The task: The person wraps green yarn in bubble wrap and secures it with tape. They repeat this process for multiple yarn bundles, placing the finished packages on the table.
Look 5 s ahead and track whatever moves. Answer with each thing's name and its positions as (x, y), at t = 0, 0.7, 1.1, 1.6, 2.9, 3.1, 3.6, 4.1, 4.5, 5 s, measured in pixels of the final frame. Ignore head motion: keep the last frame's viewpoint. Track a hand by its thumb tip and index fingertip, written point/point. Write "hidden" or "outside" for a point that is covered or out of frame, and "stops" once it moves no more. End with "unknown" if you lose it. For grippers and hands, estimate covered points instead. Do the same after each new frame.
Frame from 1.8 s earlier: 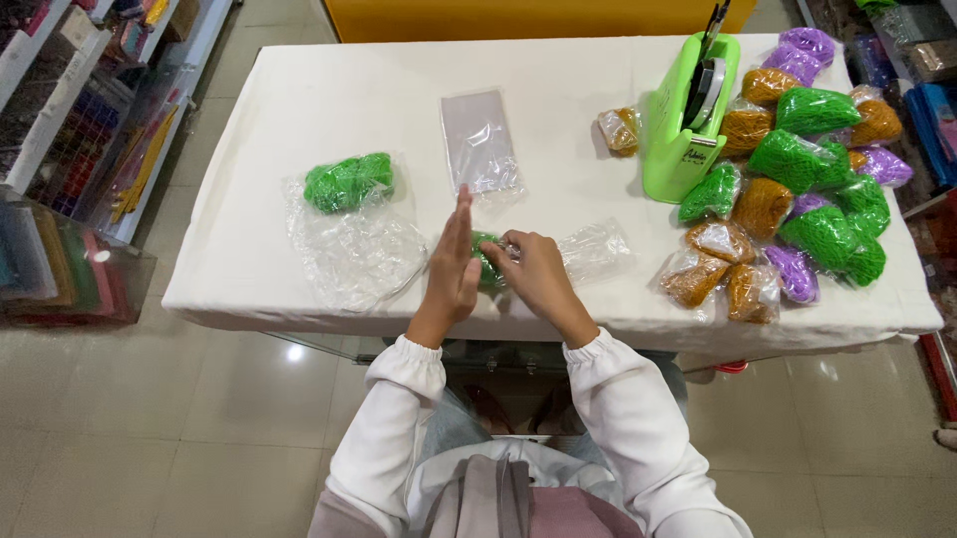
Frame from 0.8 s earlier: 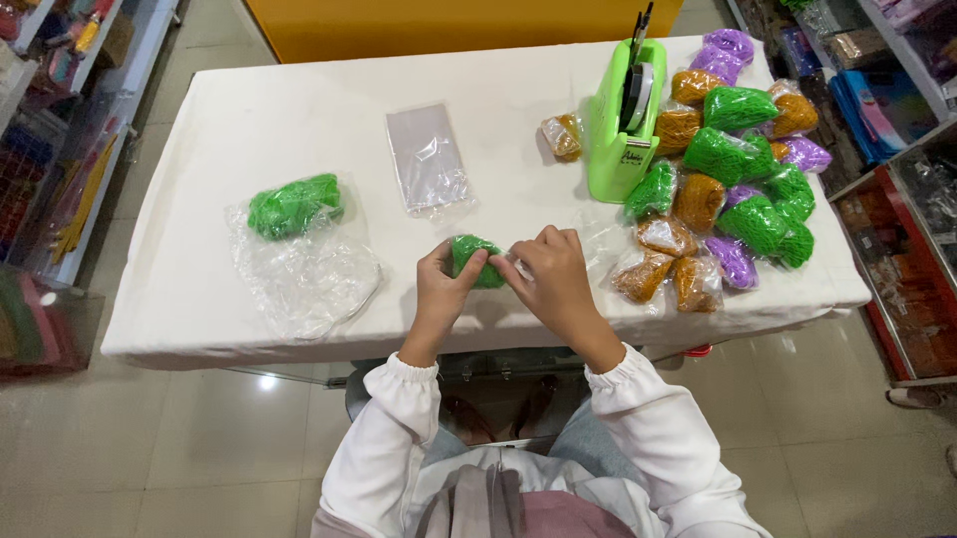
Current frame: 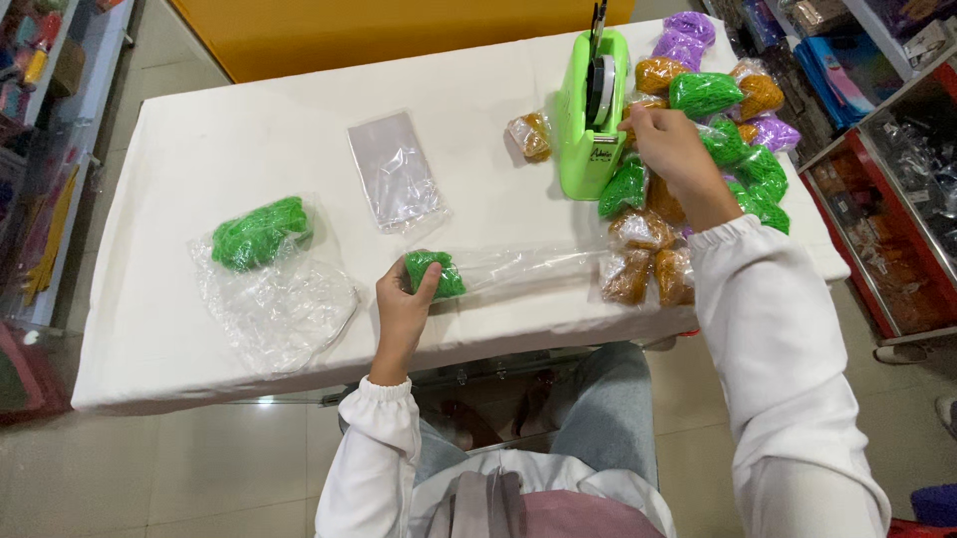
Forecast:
small green yarn bundle in clear plastic bag: (437, 273) (440, 275) (441, 277) (448, 280) (453, 288) (454, 289) (458, 284) (455, 292) (438, 278) (501, 247)
left hand: (441, 265)/(434, 263) (442, 268)/(438, 260) (446, 271)/(438, 262) (457, 275)/(446, 251) (466, 286)/(454, 271) (465, 289)/(456, 270) (451, 280)/(452, 264) (453, 290)/(452, 281) (419, 271)/(419, 259) (492, 209)/(495, 190)
right hand: (633, 109)/(623, 127) (611, 116)/(606, 125) (603, 176)/(599, 183) (515, 246)/(518, 262) (450, 273)/(475, 263) (452, 278)/(476, 260) (454, 262)/(470, 264) (457, 283)/(469, 273) (457, 238)/(464, 255) (502, 255)/(511, 261)

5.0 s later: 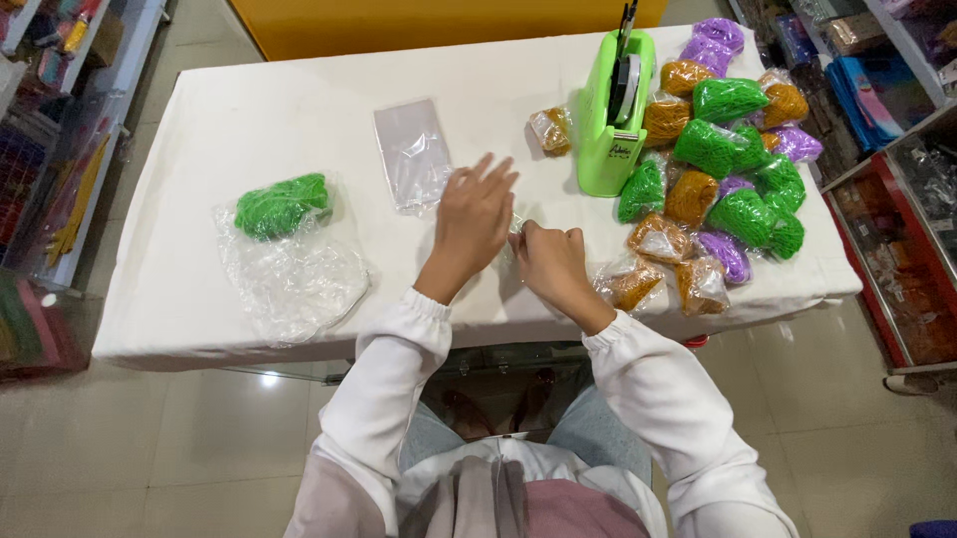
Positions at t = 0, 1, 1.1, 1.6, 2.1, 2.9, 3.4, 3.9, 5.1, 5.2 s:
small green yarn bundle in clear plastic bag: (514, 235) (485, 186) (486, 180) (483, 175) (519, 189) (499, 214) (498, 208) (502, 228) (497, 256) (502, 255)
left hand: (509, 194)/(514, 177) (533, 216)/(556, 201) (532, 215)/(553, 201) (541, 218)/(557, 190) (537, 189)/(552, 160) (495, 289)/(487, 296) (498, 285)/(481, 273) (498, 330)/(499, 309) (501, 312)/(495, 310) (501, 310)/(489, 296)
right hand: (515, 242)/(523, 249) (534, 257)/(507, 241) (505, 260)/(483, 244) (507, 312)/(488, 284) (506, 315)/(491, 291) (506, 254)/(513, 228) (510, 294)/(506, 273) (525, 327)/(520, 310) (518, 307)/(518, 310) (517, 304)/(519, 307)

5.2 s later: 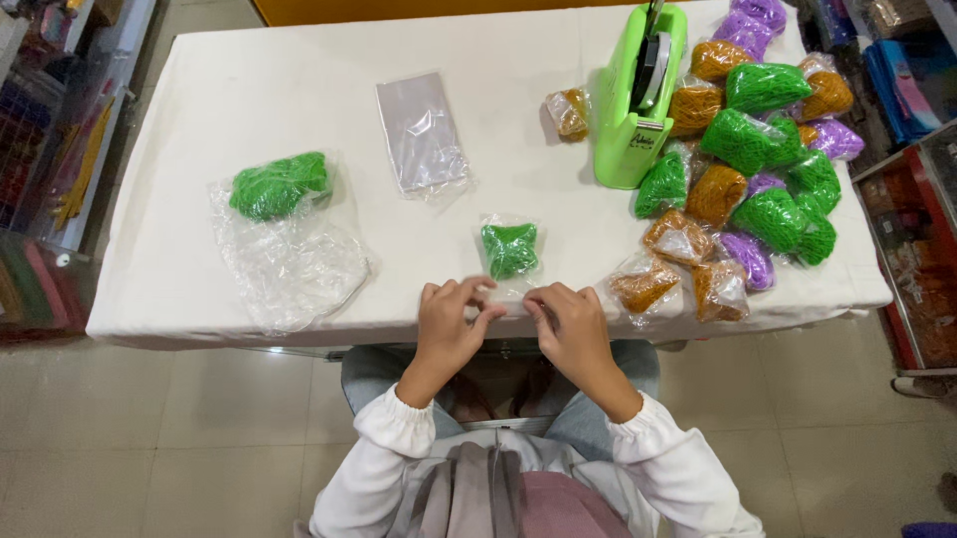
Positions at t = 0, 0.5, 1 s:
small green yarn bundle in clear plastic bag: (510, 251) (517, 244) (528, 262)

